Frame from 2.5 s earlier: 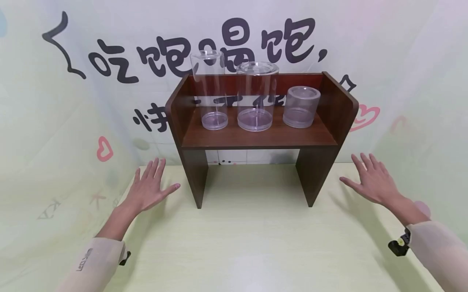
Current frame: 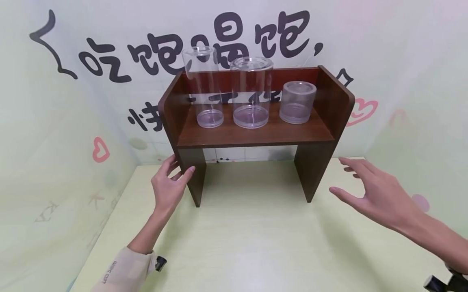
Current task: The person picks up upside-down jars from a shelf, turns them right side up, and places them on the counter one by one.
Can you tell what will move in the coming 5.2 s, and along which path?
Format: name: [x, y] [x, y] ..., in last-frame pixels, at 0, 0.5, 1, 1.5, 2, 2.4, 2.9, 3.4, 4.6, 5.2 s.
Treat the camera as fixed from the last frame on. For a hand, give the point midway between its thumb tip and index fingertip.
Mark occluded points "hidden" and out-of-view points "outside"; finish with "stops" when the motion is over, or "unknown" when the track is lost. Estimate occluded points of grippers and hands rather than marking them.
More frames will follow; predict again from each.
short frosted plastic jar: [297, 102] [297, 102] [297, 102] [297, 102] [296, 102] [295, 102] [295, 102] [295, 107] [308, 142] [299, 161]
right hand: [329, 175] [311, 154] [297, 124] [290, 100] [289, 91] [288, 89] [287, 90] [288, 97] [307, 133] [306, 154]

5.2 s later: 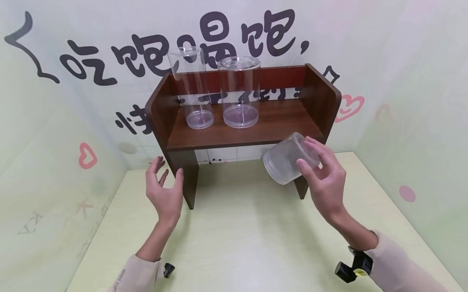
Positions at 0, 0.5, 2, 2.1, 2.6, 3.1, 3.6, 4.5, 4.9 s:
short frosted plastic jar: [289, 159] [277, 172] [248, 188] [246, 188] [234, 190] [222, 193] [210, 199] [195, 210] [193, 214]
left hand: [165, 163] [187, 176] [236, 187] [234, 188] [224, 191] [215, 193] [204, 197] [190, 206] [188, 210]
right hand: [295, 152] [283, 165] [255, 180] [253, 183] [263, 187] [289, 179] [318, 165] [306, 148] [311, 146]

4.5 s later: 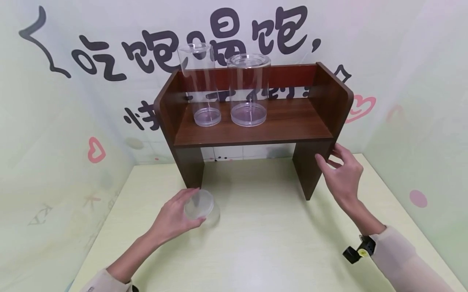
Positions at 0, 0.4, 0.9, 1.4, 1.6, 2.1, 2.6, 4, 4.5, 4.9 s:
short frosted plastic jar: [201, 208] [199, 211] [196, 216] stops
left hand: [196, 204] [194, 207] [191, 212] [191, 207] [191, 198] [196, 174] [205, 134] [194, 51] [197, 54] [194, 56]

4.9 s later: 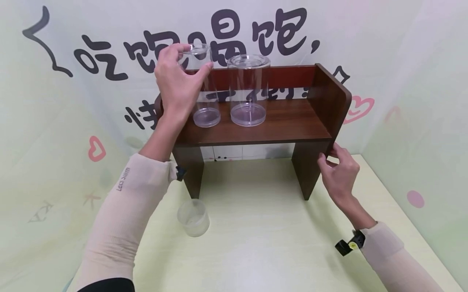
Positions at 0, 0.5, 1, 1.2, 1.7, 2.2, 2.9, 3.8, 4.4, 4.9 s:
tall narrow clear jar: [201, 85] [196, 84] [194, 85] [192, 86] [194, 103] [208, 132] [229, 163] [243, 178] [252, 180] [258, 180]
left hand: [195, 56] [185, 53] [178, 59] [174, 62] [165, 88] [173, 121] [194, 153] [205, 170] [213, 175] [220, 179]
right hand: [319, 148] [319, 147] [319, 148] [320, 148] [319, 148] [319, 148] [319, 153] [283, 187] [278, 187] [285, 183]

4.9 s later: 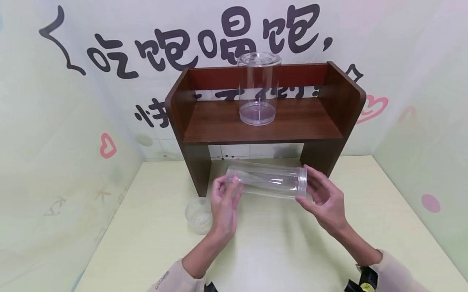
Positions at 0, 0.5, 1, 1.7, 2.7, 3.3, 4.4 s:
tall narrow clear jar: [266, 180] [274, 182] [288, 185] [308, 190] [330, 200] [333, 202] [334, 203]
left hand: [229, 178] [227, 178] [193, 165] [182, 150] [178, 147] stops
right hand: [294, 184] [301, 182] [309, 180] [317, 176] [326, 187] [328, 189] [325, 162]

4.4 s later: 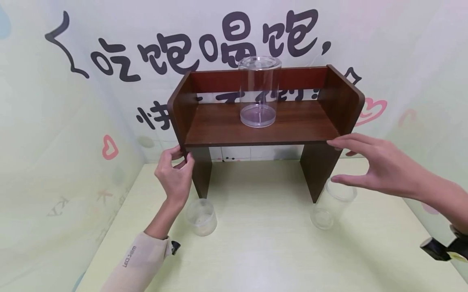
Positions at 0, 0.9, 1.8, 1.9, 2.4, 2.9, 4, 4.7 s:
large wide clear jar: [259, 92] [259, 92] [259, 92] [259, 92] [259, 92] [263, 94] [281, 110] [289, 137]
right hand: [324, 163] [293, 100] [266, 72] [265, 70] [258, 66] [262, 68] [285, 83] [297, 113]

